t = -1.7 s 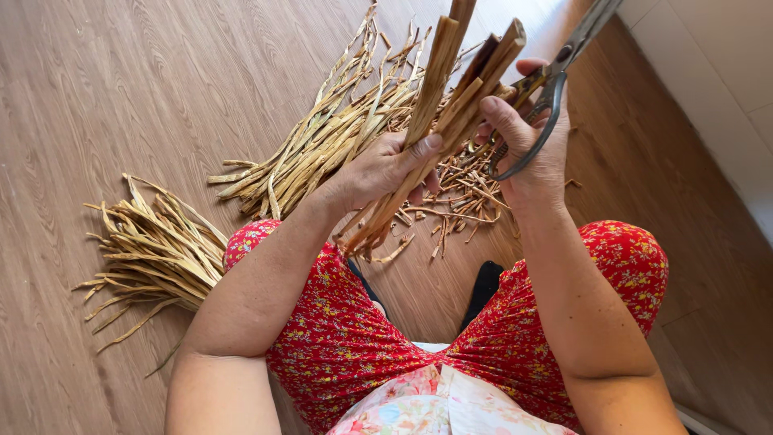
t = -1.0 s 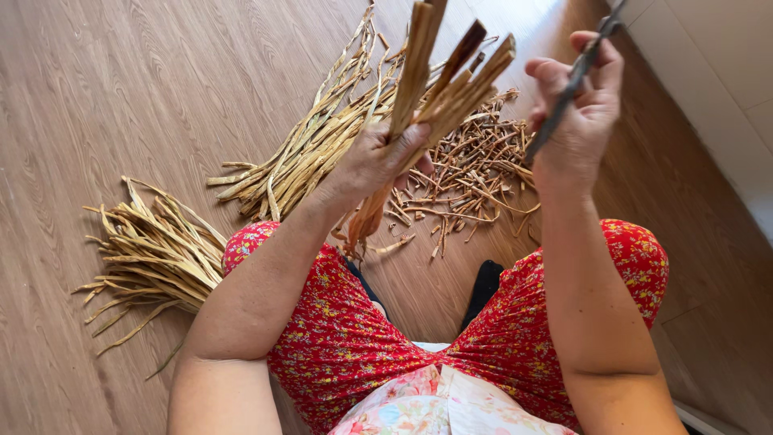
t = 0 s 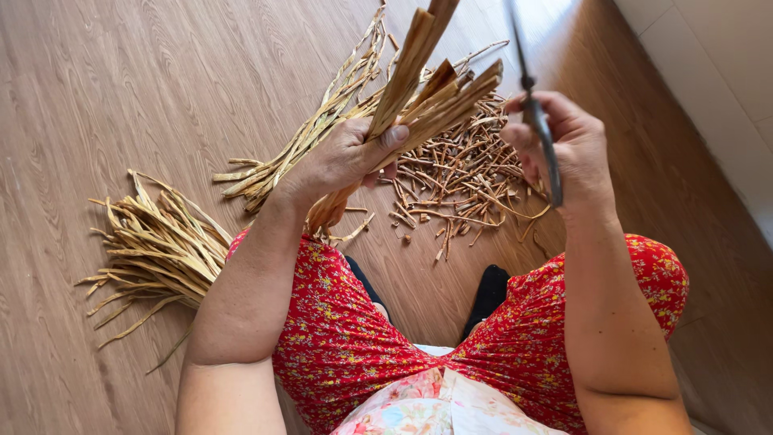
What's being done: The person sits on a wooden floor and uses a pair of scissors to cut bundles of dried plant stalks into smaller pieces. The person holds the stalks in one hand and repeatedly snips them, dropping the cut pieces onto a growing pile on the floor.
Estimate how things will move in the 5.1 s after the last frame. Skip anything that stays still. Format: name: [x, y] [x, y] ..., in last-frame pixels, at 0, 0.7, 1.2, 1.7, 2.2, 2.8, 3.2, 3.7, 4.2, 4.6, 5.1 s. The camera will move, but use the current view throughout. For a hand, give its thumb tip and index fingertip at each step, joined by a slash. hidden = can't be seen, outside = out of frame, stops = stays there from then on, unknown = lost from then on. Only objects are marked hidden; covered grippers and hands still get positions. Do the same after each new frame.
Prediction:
metal scissors: [531, 103] [537, 102] [482, 125] [516, 99] [493, 97] [696, 105] [553, 130] [409, 211] [386, 225] [500, 118] [501, 115]
thick bundle of dried stalks: [384, 133] [388, 145] [383, 146] [382, 137] [449, 132] [552, 99] [444, 132] [330, 113] [314, 123] [323, 86] [357, 103]
left hand: [404, 133]/[406, 154] [413, 170]/[410, 171] [414, 156]/[415, 159] [410, 143]/[413, 148] [451, 162]/[444, 129] [430, 132]/[408, 102] [422, 77]/[452, 99] outside [288, 13]/[320, 16] [349, 63]/[366, 65] [391, 108]/[403, 100]
right hand: [503, 133]/[508, 110] [498, 137]/[515, 89] [475, 162]/[485, 116] [478, 138]/[494, 101] [439, 138]/[473, 101] [627, 69]/[637, 70] [470, 161]/[500, 131] [389, 242]/[393, 212] [404, 261]/[392, 221] [480, 155]/[488, 113] [478, 145]/[486, 114]

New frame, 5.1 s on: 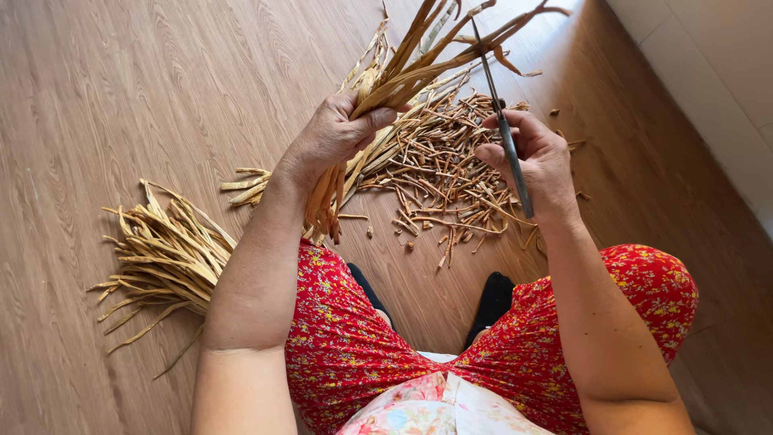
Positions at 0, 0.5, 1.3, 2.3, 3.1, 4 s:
metal scissors: [501, 121] [512, 120] [512, 126] [505, 125] [481, 118] [432, 138]
thick bundle of dried stalks: [362, 109] [360, 109] [364, 124] [357, 127] [315, 114] [342, 119]
left hand: [395, 114]/[407, 107] [391, 116]/[396, 103] [396, 138]/[401, 121] [383, 144]/[392, 136] [349, 104]/[365, 91] [360, 109]/[390, 100]
right hand: [479, 149]/[487, 121] [489, 152]/[499, 125] [496, 157]/[498, 131] [491, 147]/[491, 137] [481, 124]/[460, 131] [429, 144]/[414, 150]

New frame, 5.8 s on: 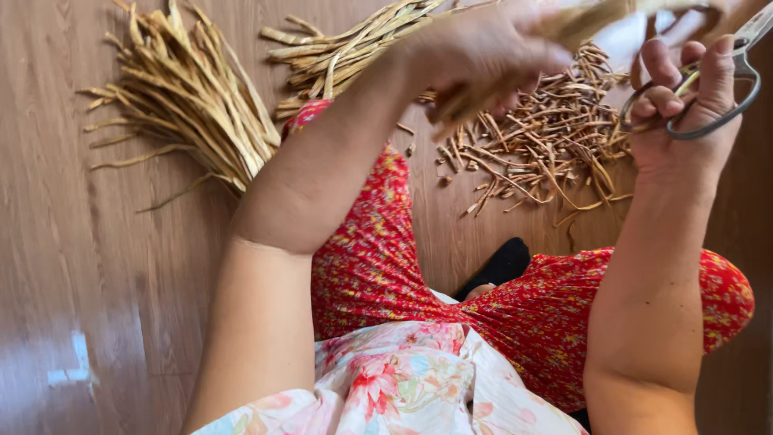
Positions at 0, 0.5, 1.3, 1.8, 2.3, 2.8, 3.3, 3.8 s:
metal scissors: [719, 63] [690, 80] [650, 103] [641, 46] [636, 43] [649, 40] [685, 41] [659, 64]
thick bundle of dried stalks: [531, 48] [228, 123] hidden hidden hidden hidden hidden hidden
thin bundle of dried stalks: hidden hidden hidden hidden [413, 54] [397, 1] outside [568, 115]
left hand: [556, 65]/[543, 51] [183, 73]/[141, 62] [298, 116]/[277, 96] [379, 72]/[368, 48] [384, 97]/[375, 73] outside outside [617, 70]/[582, 112]

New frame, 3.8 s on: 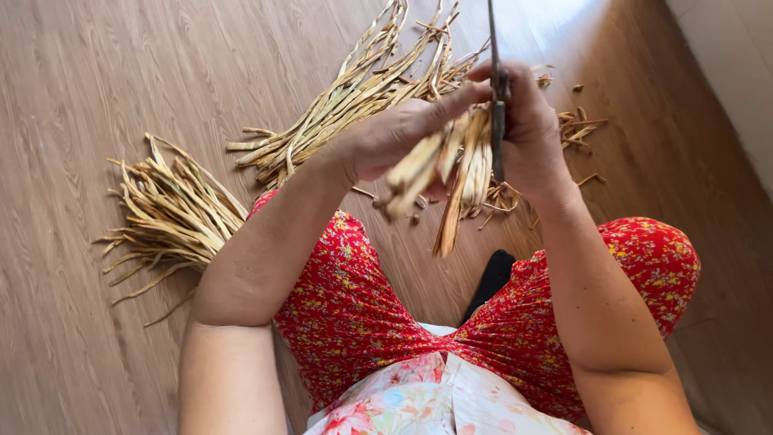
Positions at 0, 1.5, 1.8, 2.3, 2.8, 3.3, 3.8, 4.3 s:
metal scissors: [498, 94] [568, 61] [551, 85] [568, 81] [538, 96] [524, 98] stops
thin bundle of dried stalks: [444, 157] [439, 118] [432, 124] [423, 121] [403, 115] [386, 103] [387, 103] [401, 124]
left hand: [462, 112]/[461, 148] [448, 138]/[456, 141] [438, 144]/[446, 138] [431, 136]/[442, 135] [416, 132]/[420, 137] [402, 111]/[408, 111] [402, 113]/[410, 113] [417, 141]/[427, 134]
right hand: [453, 125]/[477, 77] [541, 77]/[564, 33] [549, 113]/[557, 53] [548, 106]/[557, 59] [526, 132]/[528, 86] [510, 147]/[517, 89] [511, 140]/[512, 98] [510, 132]/[516, 86]

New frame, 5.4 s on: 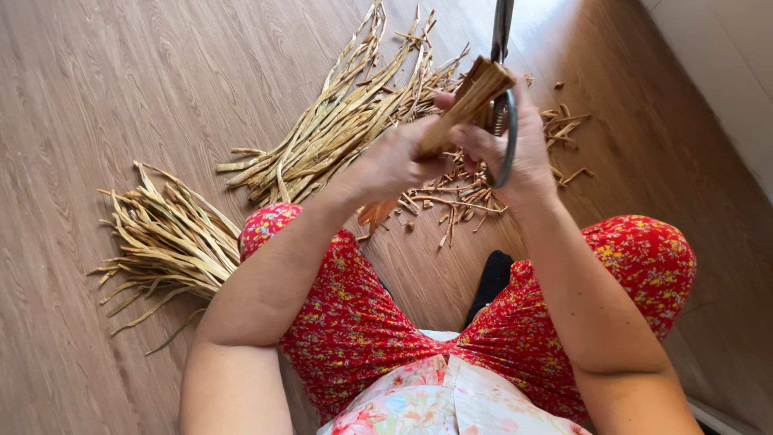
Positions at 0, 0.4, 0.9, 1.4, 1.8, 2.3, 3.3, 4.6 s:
metal scissors: [501, 85] [620, 80] [491, 130] [416, 208] [460, 125] [480, 106] [488, 110] [538, 87]
thin bundle of dried stalks: [441, 133] [502, 103] [391, 105] [329, 108] [312, 120] [367, 108] [361, 102] [363, 112]
left hand: [450, 162]/[454, 137] [453, 95]/[458, 101] [357, 15]/[380, 17] outside outside/[325, 6] [391, 60]/[410, 57] [379, 64]/[400, 83] [391, 76]/[402, 103]
right hand: [455, 127]/[481, 70] [545, 58]/[581, 39] [430, 176]/[452, 129] [404, 241]/[399, 202] [465, 189]/[456, 122] [461, 161]/[485, 101] [467, 156]/[494, 105] [509, 119]/[520, 88]

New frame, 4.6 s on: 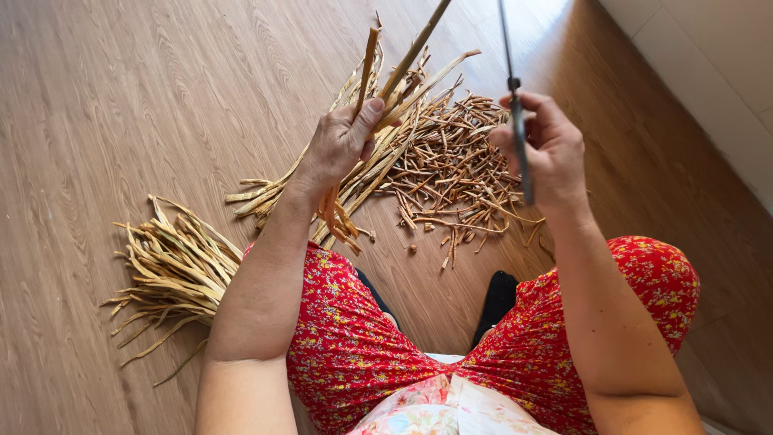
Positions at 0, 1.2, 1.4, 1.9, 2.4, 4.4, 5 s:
metal scissors: [516, 103] [448, 129] [476, 107] [517, 91] [522, 88] [539, 131] [509, 114]
thin bundle of dried stalks: [356, 133] [320, 128] [308, 124] [295, 120] [316, 131] hidden hidden
left hand: [380, 100]/[393, 123] [308, 80]/[360, 108] [301, 75]/[349, 105] [280, 67]/[331, 92] [290, 55]/[342, 70] [263, 291]/[239, 309] [313, 200]/[315, 188]
right hand: [491, 133]/[501, 104] [450, 128]/[434, 140] [469, 109]/[458, 113] [507, 95]/[496, 95] [491, 102]/[494, 94] [555, 108]/[544, 114] [498, 117]/[501, 116]

